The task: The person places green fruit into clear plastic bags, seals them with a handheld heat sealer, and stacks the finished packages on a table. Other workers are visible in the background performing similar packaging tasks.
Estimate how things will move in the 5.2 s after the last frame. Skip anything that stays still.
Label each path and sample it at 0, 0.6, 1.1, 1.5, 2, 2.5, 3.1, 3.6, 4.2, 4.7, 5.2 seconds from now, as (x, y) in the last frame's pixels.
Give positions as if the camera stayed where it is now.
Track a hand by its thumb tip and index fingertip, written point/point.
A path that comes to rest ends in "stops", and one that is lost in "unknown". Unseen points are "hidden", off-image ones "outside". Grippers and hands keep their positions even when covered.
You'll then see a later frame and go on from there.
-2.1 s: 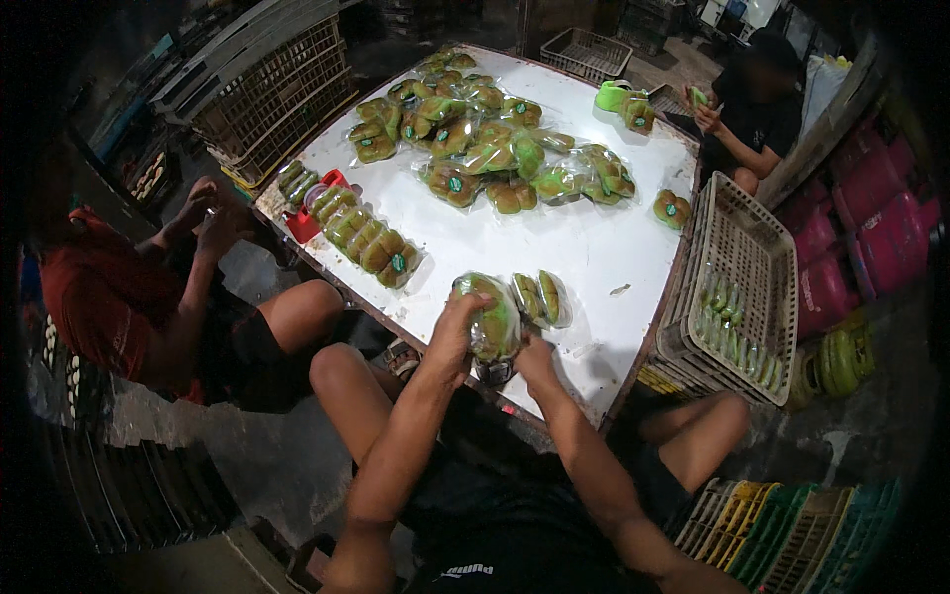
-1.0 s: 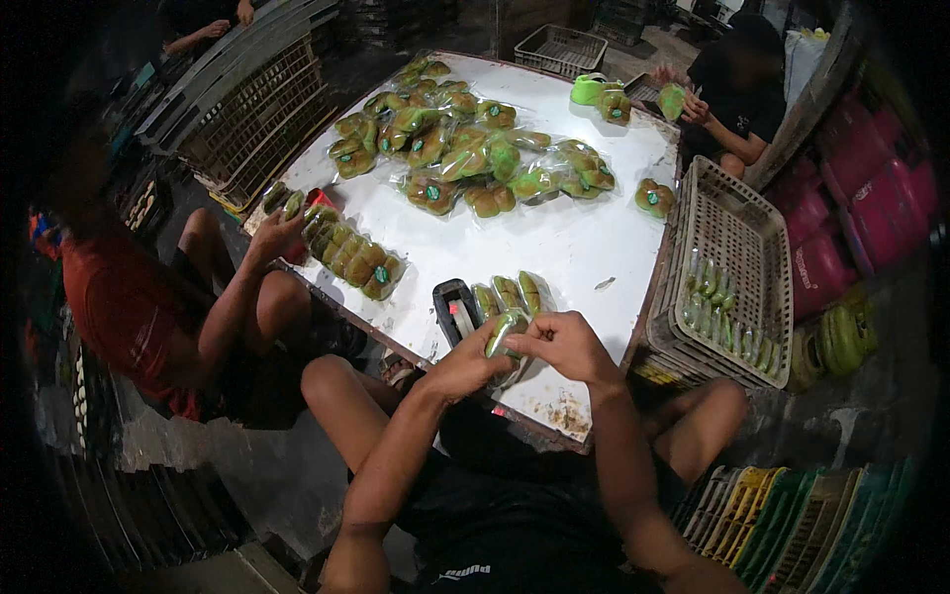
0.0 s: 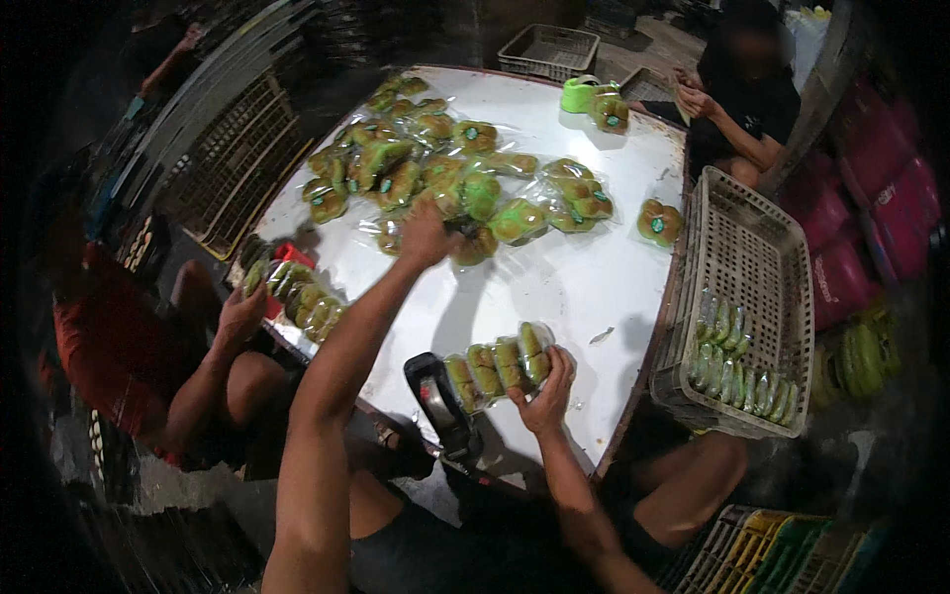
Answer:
clear bag of green buns: (534, 353) (529, 354) (529, 354) (529, 354) (529, 354) (529, 354) (529, 354) (529, 354) (529, 354) (529, 354) (556, 335)
clear bag of green buns with sticker: (442, 199) (521, 278) (513, 523) (499, 545) (475, 498) (481, 497) (470, 486) (428, 427) (406, 444) (476, 474) (462, 379)
short row of bagged green buns: (485, 371) (485, 371) (485, 371) (485, 371) (485, 371) (485, 371) (485, 371) (485, 371) (485, 371) (485, 371) (513, 357)
left hand: (459, 236)/(428, 198) (478, 298)/(493, 268) (523, 502)/(534, 465) (529, 496)/(540, 481) (474, 421)/(504, 405) (512, 458)/(508, 439) (483, 428)/(476, 427) (424, 402)/(439, 389) (445, 432)/(441, 388) (471, 420)/(498, 420) (479, 368)/(465, 356)
right hand: (506, 387)/(552, 349) (581, 359)/(562, 333) (534, 443)/(542, 434) (557, 448)/(545, 439) (527, 429)/(552, 402) (527, 431)/(518, 412) (496, 435)/(499, 435) (484, 392)/(488, 378) (495, 440)/(515, 443) (497, 450)/(505, 409) (547, 344)/(565, 312)

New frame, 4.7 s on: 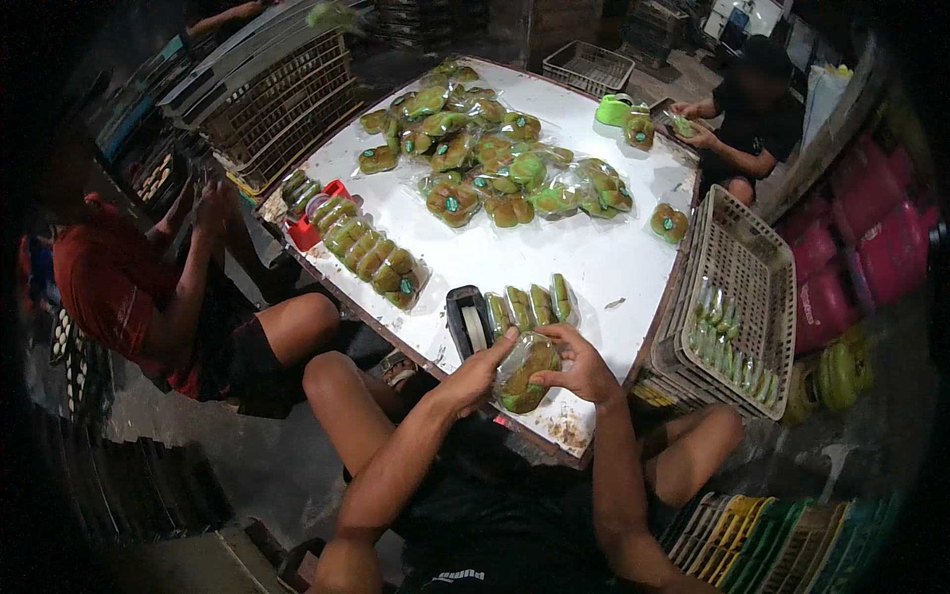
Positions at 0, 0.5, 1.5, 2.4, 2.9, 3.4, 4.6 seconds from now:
clear bag of green buns: (561, 297) (579, 291) (782, 241) hidden hidden hidden hidden
clear bag of green buns with sticker: (527, 371) (498, 311) (725, 219) hidden hidden hidden hidden
short row of bagged green buns: (520, 307) (539, 308) (762, 232) (749, 329) stops
long row of bagged green buns: (374, 257) (374, 257) (374, 257) (374, 257) (374, 257) (380, 261) (764, 191)
left hand: (515, 337)/(531, 348) (514, 306)/(495, 302) (740, 237)/(710, 210) (479, 312)/(474, 285) (344, 247)/(338, 236) (361, 254)/(351, 234) (772, 204)/(741, 154)
right hand: (530, 372)/(538, 339) (568, 302)/(585, 278) (748, 244)/(792, 224) (746, 323)/(751, 331) (555, 262)/(553, 237) (391, 281)/(420, 276) (778, 212)/(791, 210)

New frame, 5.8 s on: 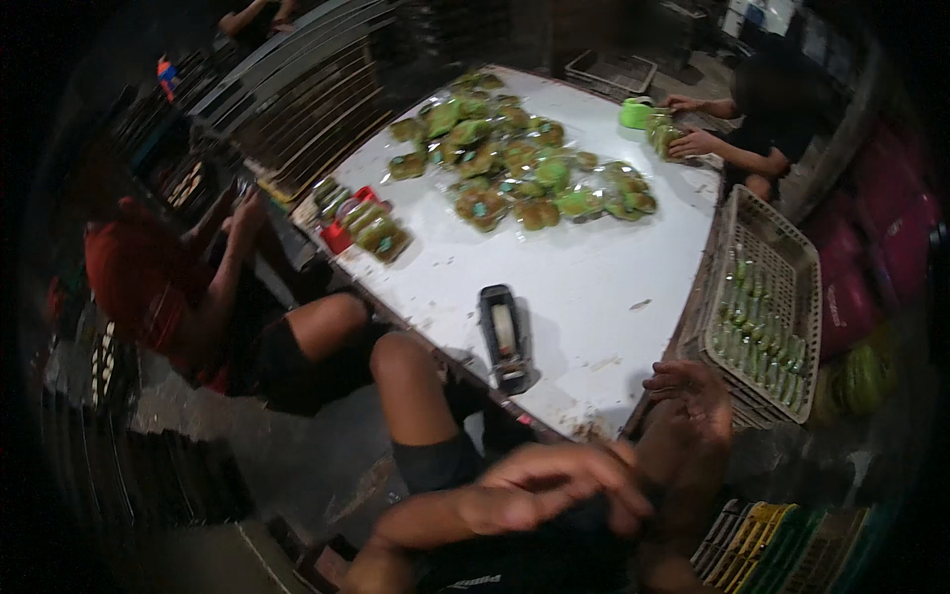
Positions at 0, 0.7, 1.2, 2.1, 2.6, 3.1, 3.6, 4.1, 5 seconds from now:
heap of bagged green buns: (502, 156) (502, 156) (502, 156) (502, 156) (502, 156) (496, 182) (521, 189) (580, 236) (567, 237)
clear bag of green buns with sticker: hidden hidden hidden hidden hidden hidden hidden (593, 288) (572, 348)
left hand: (492, 508)/(617, 504) outside (465, 528)/outside (603, 319)/(611, 306) (459, 128)/(446, 137) (457, 120)/(431, 117) (521, 148)/(510, 158) (566, 199)/(547, 183) (566, 326)/(575, 327)
right hand: (678, 412)/(671, 367) (566, 435)/(562, 404) (565, 437)/(567, 407) (585, 311)/(588, 302) (567, 313)/(611, 283) (562, 318)/(610, 291) (559, 315)/(607, 285) (561, 301)/(615, 276) (609, 327)/(604, 314)

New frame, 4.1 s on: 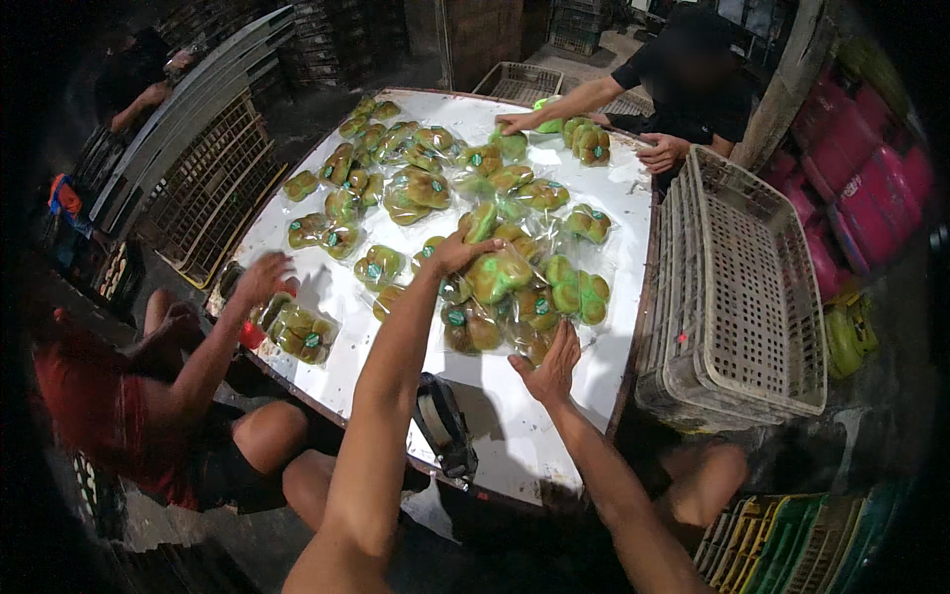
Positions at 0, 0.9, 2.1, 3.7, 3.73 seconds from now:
heap of bagged green buns: (508, 285) (491, 299) stops
clear bag of green buns with sticker: (531, 339) (516, 434) (492, 525) (494, 497) (492, 493)
left hand: (485, 246)/(463, 225) (501, 426)/(515, 411) (507, 500)/(514, 488) (487, 459)/(480, 465) (485, 457)/(477, 464)
right hand: (500, 360)/(555, 321) (553, 403)/(546, 386) (529, 454)/(520, 437) (503, 460)/(507, 462) (500, 458)/(505, 461)

